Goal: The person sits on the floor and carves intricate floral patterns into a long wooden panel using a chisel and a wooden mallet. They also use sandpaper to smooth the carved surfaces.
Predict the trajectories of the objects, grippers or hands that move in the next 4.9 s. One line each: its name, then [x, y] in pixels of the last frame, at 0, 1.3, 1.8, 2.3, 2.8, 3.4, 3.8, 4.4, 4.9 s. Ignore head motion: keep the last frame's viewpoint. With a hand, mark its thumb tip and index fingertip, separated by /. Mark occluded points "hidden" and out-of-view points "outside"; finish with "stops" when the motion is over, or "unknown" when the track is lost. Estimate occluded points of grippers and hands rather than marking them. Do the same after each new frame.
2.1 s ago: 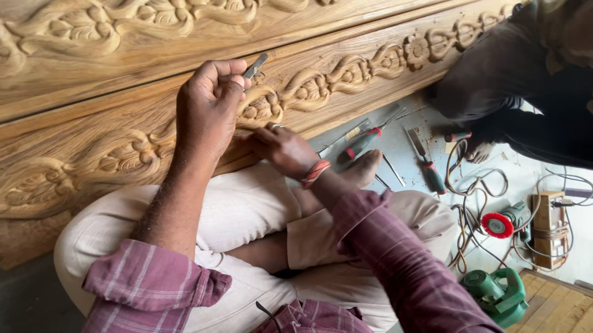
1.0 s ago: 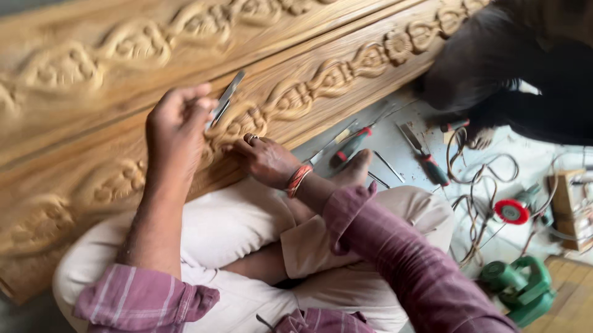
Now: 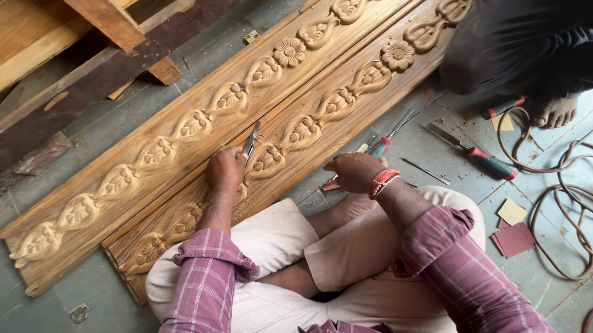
flat steel chisel: [251, 141] [259, 154] [262, 154] hidden hidden hidden hidden [246, 145] [260, 153]
dark wooden mallet stick: hidden hidden [520, 184] [275, 140] [274, 136] [276, 139] [284, 134] [303, 122] [308, 126]
left hand: [243, 157]/[241, 151] [270, 153]/[263, 155] [273, 153]/[265, 153] [274, 159]/[262, 158] [272, 159]/[262, 160] [273, 159]/[264, 155] [276, 161]/[266, 156] [256, 153]/[251, 143] [268, 162]/[262, 156]
right hand: [332, 185]/[324, 168] [456, 286]/[460, 276] [489, 197]/[507, 183] [285, 153]/[268, 122] [287, 153]/[274, 125] [288, 155]/[275, 128] [295, 156]/[282, 125] [306, 144]/[311, 112] [306, 148]/[315, 116]

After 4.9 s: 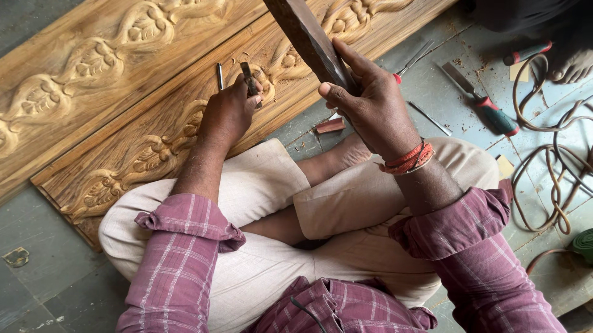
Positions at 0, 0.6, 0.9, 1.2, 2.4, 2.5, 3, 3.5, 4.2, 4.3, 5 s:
flat steel chisel: [250, 83] [259, 83] [256, 80] [261, 91] [237, 75] [240, 79] [210, 85] [195, 81] [196, 104] stops
dark wooden mallet stick: [324, 57] [301, 67] [300, 68] [292, 74] [311, 60] [321, 55] [335, 38] outside outside outside [435, 9]
chisel wrapped in yellow tape: [368, 82] [368, 82] [368, 82] [368, 82] [368, 82] [368, 82] [368, 82] [368, 82] [368, 82] [368, 82] [282, 76]
left hand: [261, 97]/[253, 88] [256, 96]/[255, 83] [256, 96]/[254, 87] [258, 97]/[254, 90] [250, 85]/[245, 81] [251, 89]/[248, 84] [226, 92]/[222, 83] [193, 98]/[188, 98] [352, 106]/[348, 109] [352, 107]/[348, 108] [307, 110]/[286, 90]
right hand: [319, 91]/[336, 40] [304, 100]/[308, 49] [309, 99]/[307, 53] [303, 103]/[296, 58] [315, 95]/[326, 37] [315, 89]/[331, 33] [330, 54]/[330, 53] [397, 2]/[402, 7] [433, 12]/[437, 15] [433, 11]/[436, 16] [412, 24]/[417, 25]

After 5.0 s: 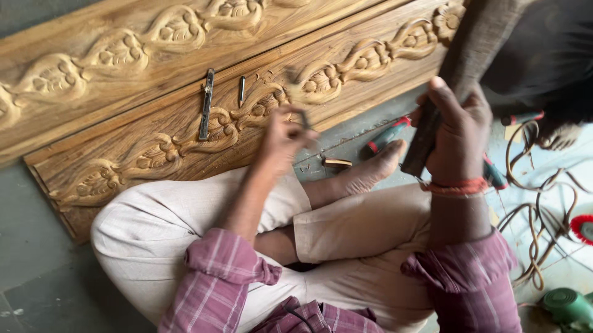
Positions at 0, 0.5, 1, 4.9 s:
dark wooden mallet stick: [459, 74] [367, 109] [366, 105] hidden
chisel wrapped in yellow tape: [297, 97] [223, 110] [230, 122] [257, 92]
left hand: [316, 134]/[298, 111] [260, 126]/[253, 120] [266, 126]/[264, 117] [270, 105]/[262, 100]
right hand: [436, 82]/[438, 83] [352, 124]/[358, 117] [351, 121]/[357, 115] unknown

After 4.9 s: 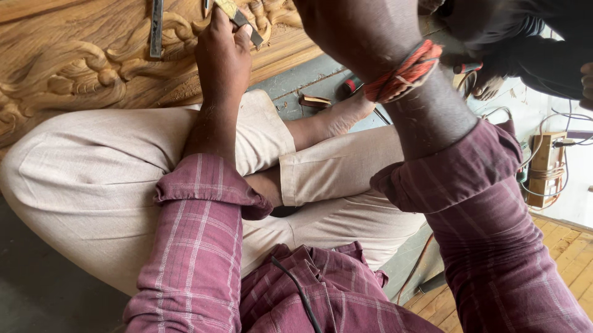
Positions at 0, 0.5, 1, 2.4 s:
dark wooden mallet stick: hidden hidden [309, 0] [385, 46]
chisel wrapped in yellow tape: [227, 7] [236, 14] [241, 12] [271, 19]
left hand: [244, 30]/[233, 20] [248, 34]/[233, 18] [247, 36]/[228, 12] [270, 33]/[259, 15]

